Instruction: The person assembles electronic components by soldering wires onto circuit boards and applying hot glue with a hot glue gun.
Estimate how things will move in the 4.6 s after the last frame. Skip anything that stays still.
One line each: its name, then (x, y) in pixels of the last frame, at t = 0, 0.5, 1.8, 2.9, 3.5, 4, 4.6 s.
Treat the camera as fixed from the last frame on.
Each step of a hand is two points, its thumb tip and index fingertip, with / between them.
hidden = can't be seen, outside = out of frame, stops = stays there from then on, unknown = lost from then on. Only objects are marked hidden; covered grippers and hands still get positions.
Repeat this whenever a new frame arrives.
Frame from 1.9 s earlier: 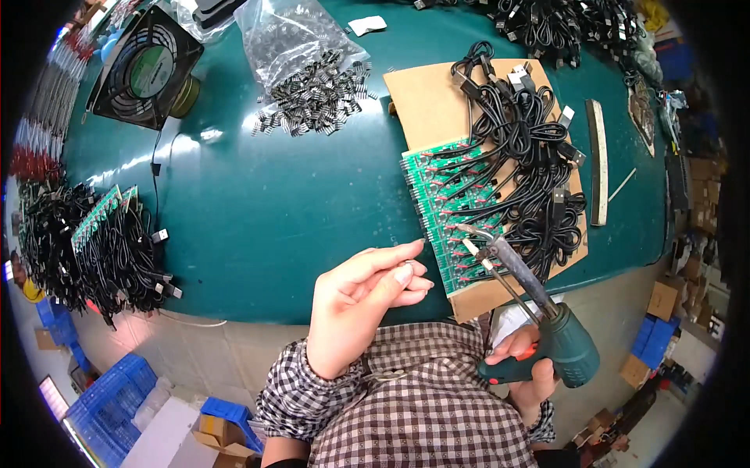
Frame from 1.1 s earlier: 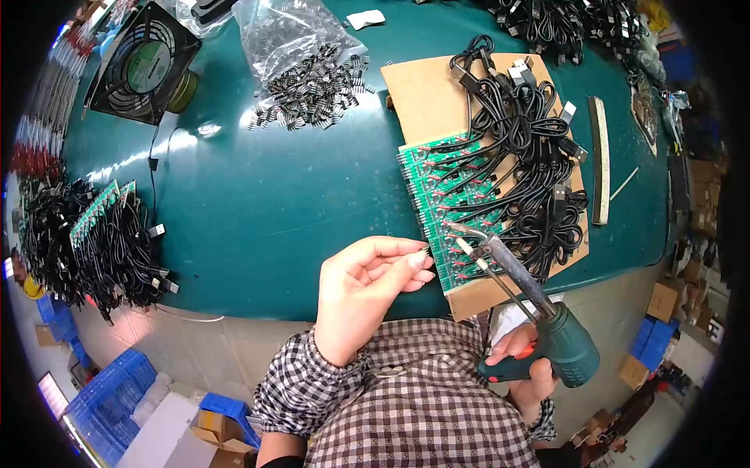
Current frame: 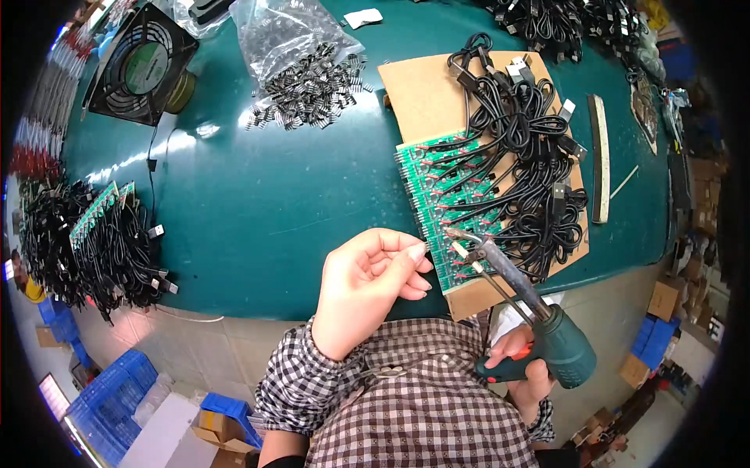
green soldering gun: (551, 328) (548, 334) (536, 334) stops
right hand: (537, 367)/(512, 340) (534, 370)/(509, 339) (518, 368)/(502, 354) (525, 375)/(505, 352) (523, 369)/(502, 355) (522, 370)/(503, 359) (524, 374)/(502, 363)

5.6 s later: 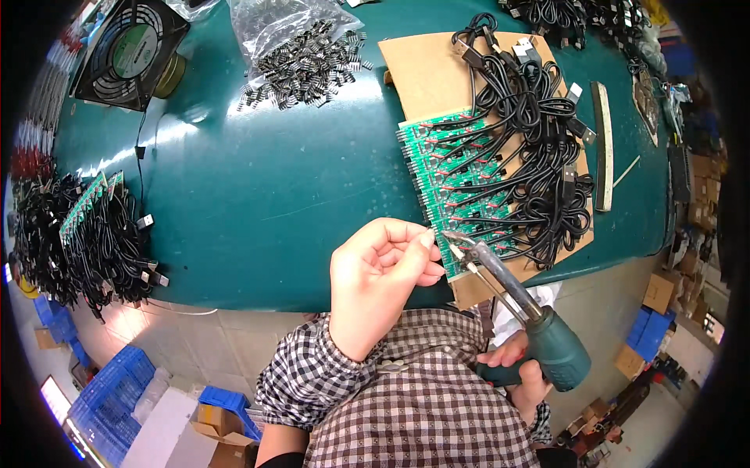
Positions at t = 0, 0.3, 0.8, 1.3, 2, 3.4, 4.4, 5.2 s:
green soldering gun: (544, 328) (550, 329) (579, 305) (584, 298) (580, 305) (570, 317) (565, 318) (549, 335)
small black pin connector: hidden hidden hidden hidden (395, 225) (433, 240) stops
left hand: (423, 237)/(428, 236) (422, 237)/(426, 237) (354, 172)/(343, 159) (317, 130)/(311, 129) (381, 222)/(393, 211) (427, 247)/(425, 250) stops
right hand: (531, 365)/(510, 348) (538, 367)/(519, 336) (572, 343)/(550, 295) (580, 338)/(546, 321) (573, 347)/(538, 333) (561, 358)/(531, 340) (556, 361)/(525, 338) (533, 376)/(511, 339)

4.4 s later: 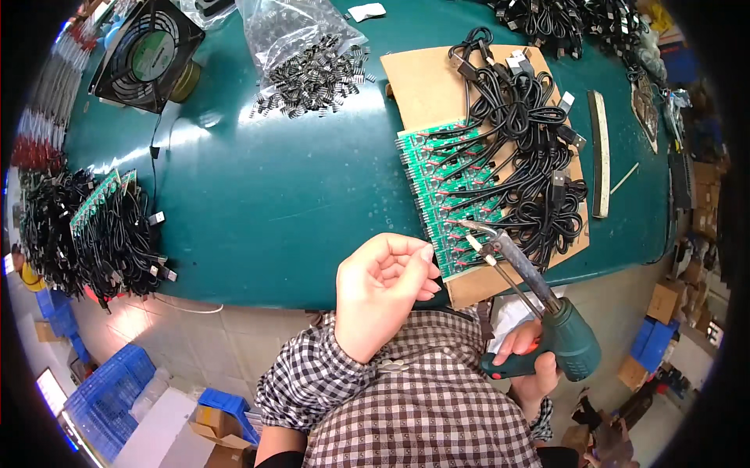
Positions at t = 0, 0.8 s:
green soldering gun: (560, 319) (545, 337)
right hand: (550, 361)/(520, 340) (528, 376)/(508, 342)

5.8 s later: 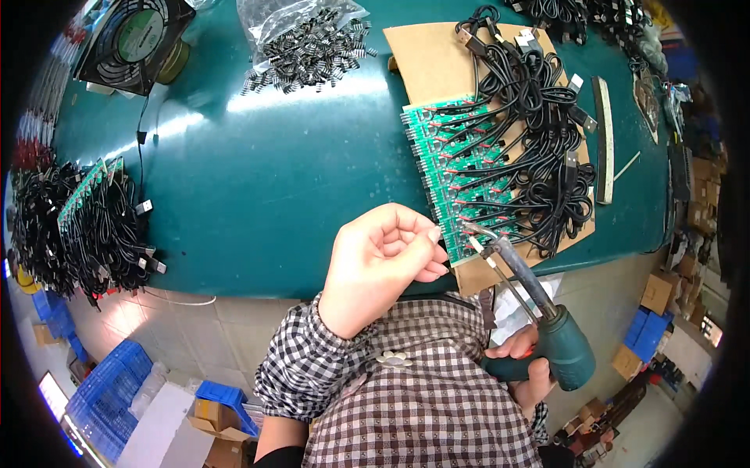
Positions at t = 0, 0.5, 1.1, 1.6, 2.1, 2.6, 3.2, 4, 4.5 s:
green soldering gun: (554, 326) (592, 285) (575, 275) (570, 273) (576, 278) (574, 287) (584, 296) (572, 313) (570, 317)
small black pin connector: hidden hidden hidden (400, 213) (417, 229) (426, 244) (444, 236) stops
left hand: (432, 231)/(433, 232) (338, 100)/(326, 82) (311, 94)/(314, 96) (387, 216)/(393, 198) (403, 234)/(408, 223) (414, 250)/(416, 244) (436, 245)/(435, 243) stops
right hand: (544, 362)/(518, 344) (594, 325)/(562, 287) (573, 308)/(545, 276) (566, 309)/(541, 277) (576, 313)/(548, 283) (570, 323)/(547, 289) (583, 335)/(557, 292) (561, 356)/(547, 306) (561, 360)/(543, 310)

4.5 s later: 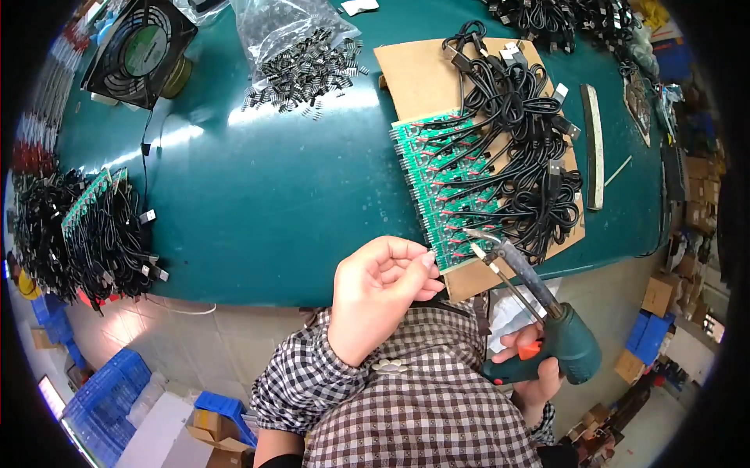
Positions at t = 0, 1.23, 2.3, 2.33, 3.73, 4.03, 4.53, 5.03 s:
green soldering gun: (561, 323) (548, 335) (543, 338) stops
right hand: (552, 364)/(535, 317) (534, 373)/(512, 341) (529, 375)/(509, 345) (529, 375)/(509, 344) (525, 374)/(507, 354) (524, 373)/(508, 357) (522, 372)/(508, 356) (523, 374)/(511, 348)

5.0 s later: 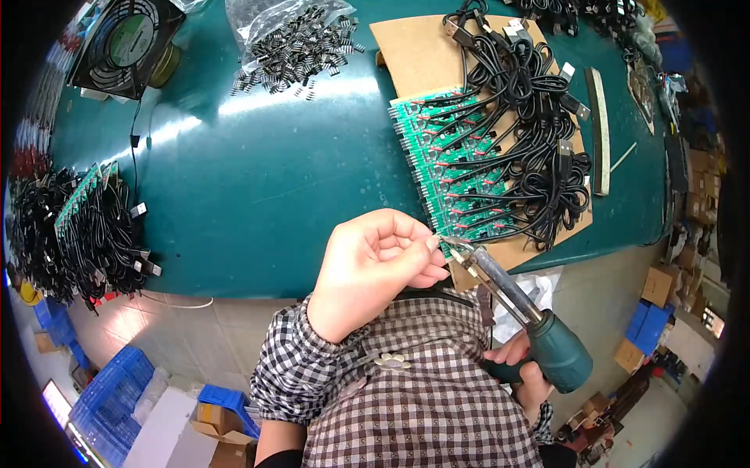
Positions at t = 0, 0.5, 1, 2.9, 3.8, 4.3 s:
green soldering gun: (545, 330) (550, 331) (549, 327) (544, 329) (548, 333) (608, 307)
right hand: (530, 367)/(517, 339) (535, 373)/(515, 348) (532, 368)/(513, 348) (530, 367)/(516, 337) (534, 374)/(516, 343) (603, 340)/(588, 291)

